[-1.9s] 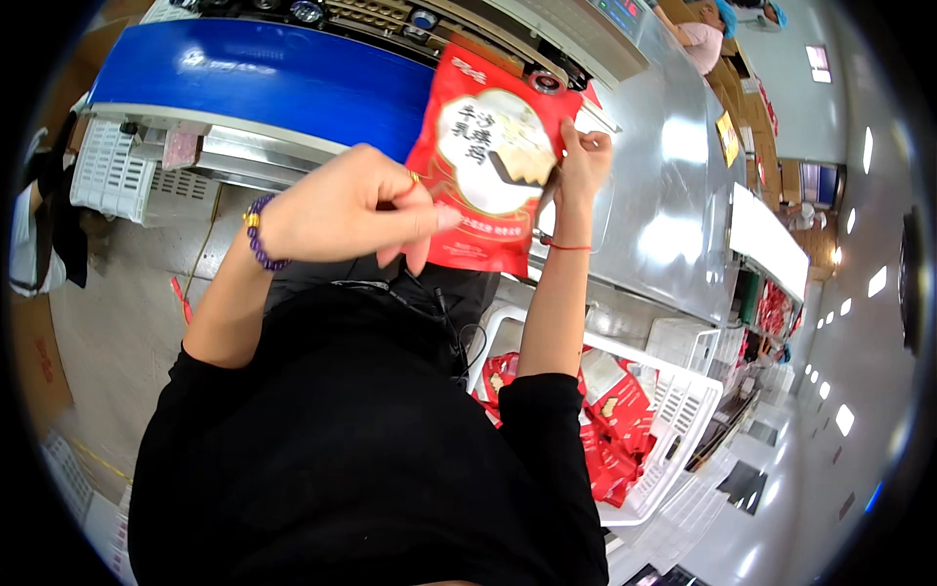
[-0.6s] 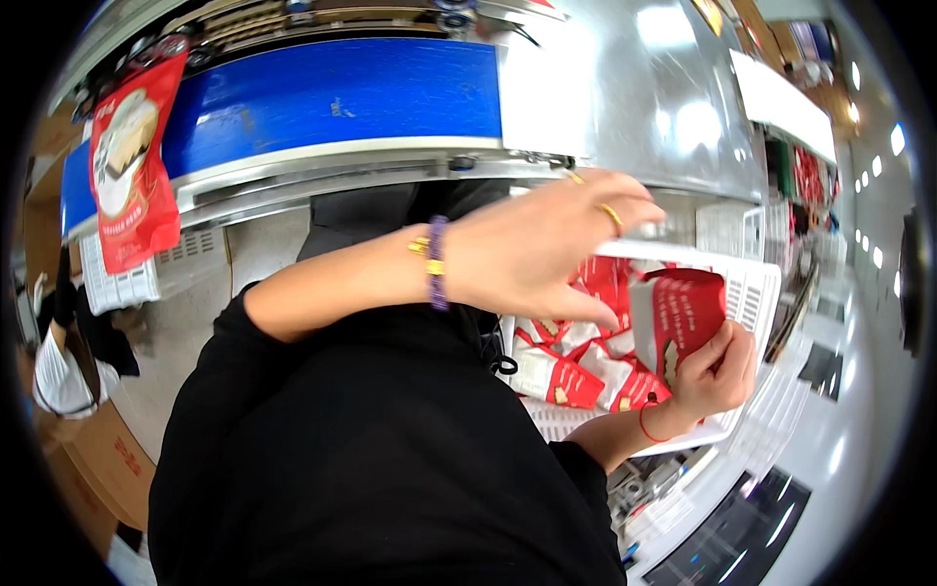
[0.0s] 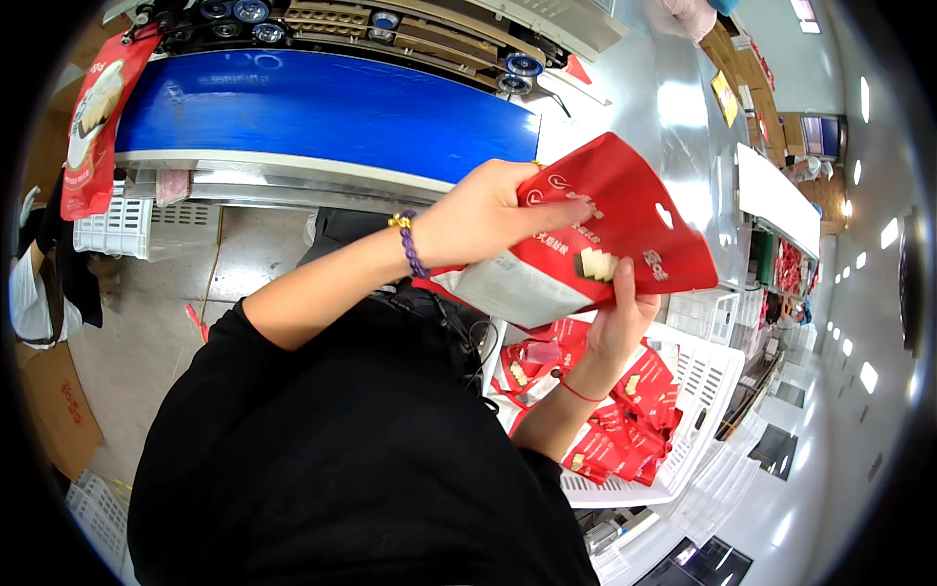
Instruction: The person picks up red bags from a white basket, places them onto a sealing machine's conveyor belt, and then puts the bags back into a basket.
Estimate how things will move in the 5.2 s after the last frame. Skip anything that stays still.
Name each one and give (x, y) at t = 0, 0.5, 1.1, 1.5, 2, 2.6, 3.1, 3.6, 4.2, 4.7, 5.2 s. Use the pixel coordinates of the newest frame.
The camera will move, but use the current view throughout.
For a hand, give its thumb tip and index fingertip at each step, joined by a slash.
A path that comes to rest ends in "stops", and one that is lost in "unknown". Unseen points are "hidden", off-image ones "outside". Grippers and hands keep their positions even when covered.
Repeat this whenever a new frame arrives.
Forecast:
red snack bag: (586, 242) (576, 197) (522, 163) (443, 142) (443, 142) (443, 142) (443, 142) (443, 142) hidden hidden hidden
red snack bag: (641, 384) (641, 384) (641, 384) (641, 384) (635, 374) (681, 362) (616, 234) (617, 242) (583, 176) (448, 139) (354, 115)
left hand: (582, 209)/(579, 205) (536, 111)/(518, 127) (450, 79)/(437, 107) (472, 180)/(465, 222) (539, 252)/(520, 281) (555, 299)/(565, 277) (564, 223)/(559, 190) (541, 152)/(534, 163) (515, 81)/(507, 100) (347, 72)/(358, 98) (548, 251)/(538, 266)
right hand: (619, 264)/(643, 239) (639, 185)/(634, 184) (592, 124)/(602, 144) (569, 125)/(577, 144) (637, 404)/(635, 412) (681, 353)/(682, 359) (627, 285)/(685, 284) (633, 234)/(627, 226) (624, 144)/(635, 160) (543, 101)/(561, 122) (627, 378)/(631, 388)

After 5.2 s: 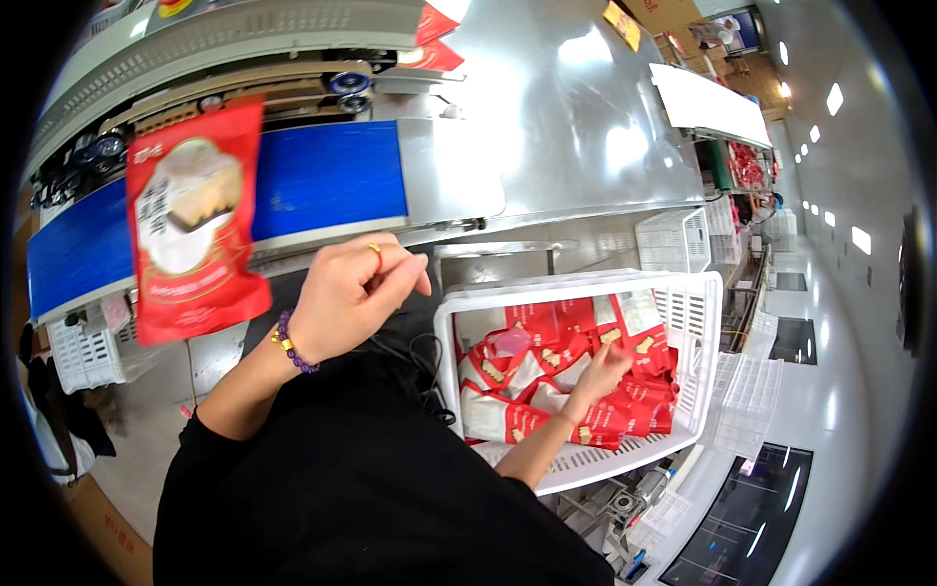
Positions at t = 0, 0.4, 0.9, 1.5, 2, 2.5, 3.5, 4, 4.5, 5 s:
red snack bag: (505, 419) (505, 419) (523, 412) (466, 263) (446, 230) (457, 189) (307, 197) stops
red snack bag: hidden hidden hidden hidden (582, 419) (582, 419) (582, 419) (565, 424) (667, 394) (481, 235)
left hand: (419, 266)/(418, 283) (426, 278)/(425, 299) (411, 286)/(417, 291) (445, 282)/(439, 242) (393, 183)/(398, 198) (392, 114)/(392, 126) (298, 198)/(308, 219) (436, 265)/(432, 278) (489, 319)/(515, 276) (427, 282)/(418, 232)
right hand: (602, 343)/(610, 351) (536, 403)/(547, 405) (558, 415)/(563, 404) (541, 278)/(594, 229) (524, 211)/(512, 205) (526, 138)/(534, 144) (475, 153)/(483, 167) (606, 423)/(613, 428) (678, 371)/(673, 382) (610, 318)/(663, 318)

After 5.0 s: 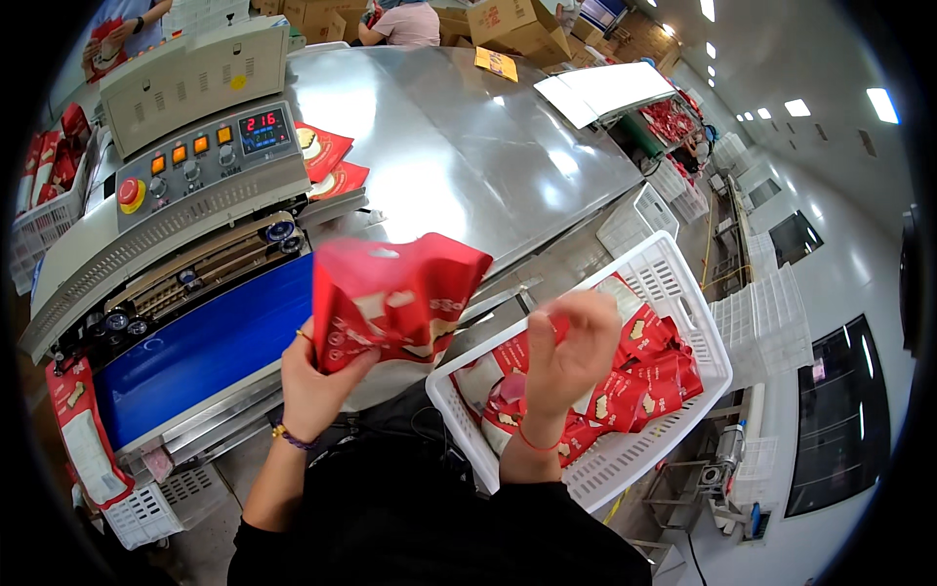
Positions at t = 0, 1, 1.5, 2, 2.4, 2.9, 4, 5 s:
red snack bag: (392, 300) (397, 282) (323, 300) (268, 324) (268, 324) (268, 324) (268, 324) hidden
red snack bag: hidden hidden hidden (590, 382) (613, 402) (593, 331) (350, 292) (259, 336)
left hand: (374, 354)/(352, 319) (332, 241)/(336, 250) (252, 263)/(257, 285) (271, 344)/(292, 362) (348, 342)/(361, 365) (409, 358)/(409, 324) (324, 267)/(322, 276) (197, 316)/(213, 323)
right hand: (506, 311)/(549, 286) (441, 219)/(444, 219) (364, 216)/(387, 223) (421, 253)/(433, 258) (634, 389)/(641, 392) (609, 316)/(618, 324) (419, 245)/(421, 244) (327, 234)/(350, 232)

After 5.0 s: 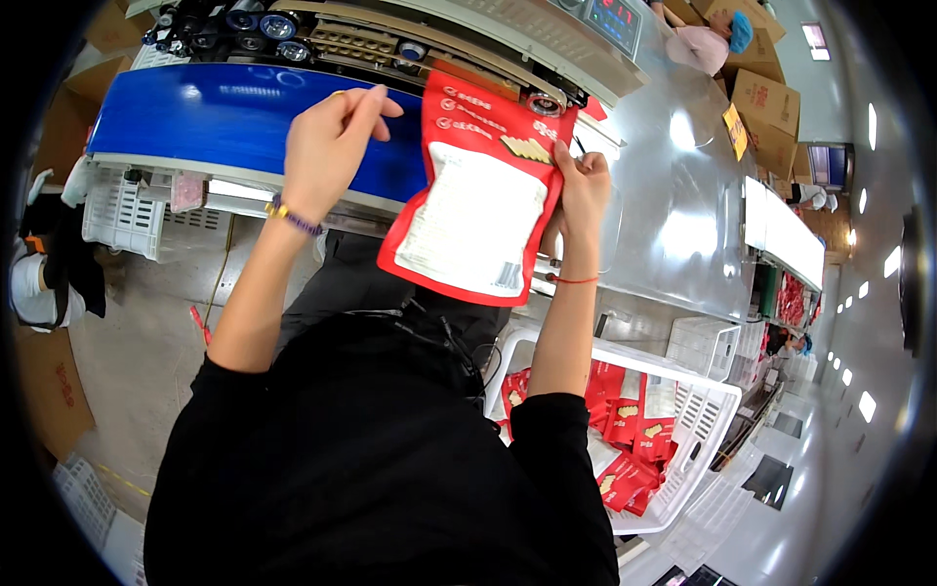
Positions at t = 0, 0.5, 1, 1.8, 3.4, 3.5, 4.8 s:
red snack bag: (480, 188) (461, 188) (461, 188) (461, 188) hidden hidden hidden
red snack bag: (534, 404) (534, 404) (534, 390) (611, 312) (434, 163) stops
red snack bag: (624, 475) (624, 475) (624, 475) (624, 475) (624, 475) (624, 475) (598, 469)
left hand: (395, 94)/(400, 114) (541, 269)/(536, 287) (540, 288)/(532, 301) (584, 304)/(591, 286) (495, 231)/(491, 254) (502, 234)/(496, 257) (514, 296)/(505, 307)
right hand: (566, 143)/(583, 162) (625, 365)/(622, 374) (527, 396)/(537, 391) (611, 328)/(625, 309) (633, 269)/(628, 290) (637, 295)/(631, 314) (611, 491)/(619, 496)

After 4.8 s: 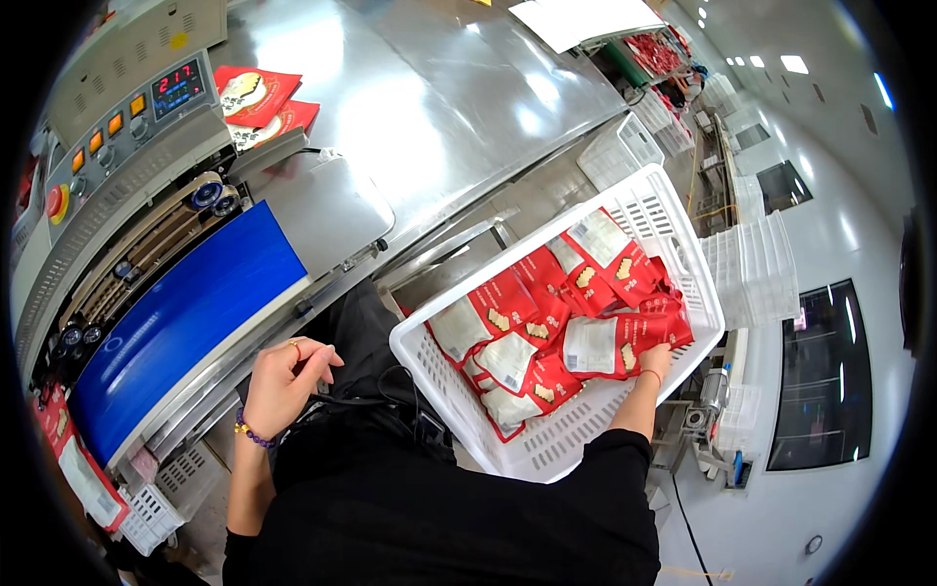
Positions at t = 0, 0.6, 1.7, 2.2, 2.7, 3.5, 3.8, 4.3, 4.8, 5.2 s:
red snack bag: (618, 346) (606, 294) (287, 268) (286, 272) (301, 311) (245, 373) (245, 373) (245, 373) (245, 373) hidden
red snack bag: (612, 255) (612, 255) (612, 255) (612, 255) (612, 255) (612, 255) (623, 251) (670, 310) (390, 309) (381, 301)
left hand: (324, 350)/(332, 360) (377, 351)/(379, 317) (234, 256)/(240, 266) (266, 207)/(277, 219) (215, 264)/(229, 276) (376, 306)/(388, 321) (368, 310)/(380, 326) (428, 339)/(417, 281) (331, 320)/(319, 297) (308, 286)/(314, 281)
right hand: (649, 349)/(660, 345) (627, 300)/(637, 287) (365, 215)/(368, 220) (389, 153)/(401, 156) (343, 166)/(356, 167) (624, 284)/(616, 287) (640, 275)/(638, 276) (633, 263)/(633, 272) (473, 277)/(473, 252) (412, 265)/(407, 265)

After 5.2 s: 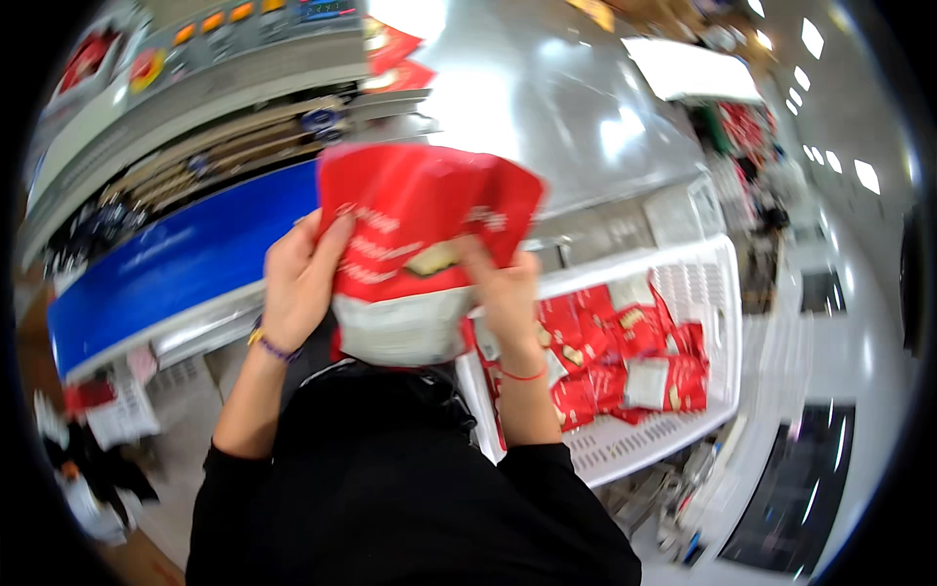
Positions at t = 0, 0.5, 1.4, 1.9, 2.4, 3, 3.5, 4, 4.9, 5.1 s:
red snack bag: (417, 256) (412, 220) (387, 210) (317, 228) (246, 262) (246, 262) (246, 262) (246, 262) hidden hidden
red snack bag: hidden hidden hidden hidden (587, 377) (632, 345) (446, 286) (433, 274) (399, 233) (368, 264)
left hand: (342, 219)/(351, 218) (350, 171)/(348, 177) (334, 132)/(338, 142) (190, 211)/(206, 212) (341, 246)/(354, 259) (394, 265)/(401, 254) (396, 292)/(391, 252) (367, 226)/(378, 229) (346, 142)/(341, 163) (290, 195)/(291, 206)
right hand: (462, 237)/(456, 237) (446, 216)/(448, 201) (472, 129)/(485, 133) (366, 141)/(380, 138) (602, 341)/(601, 347) (648, 365)/(658, 367) (473, 304)/(490, 253) (499, 244)/(490, 239) (478, 139)/(499, 143) (449, 143)/(474, 149)

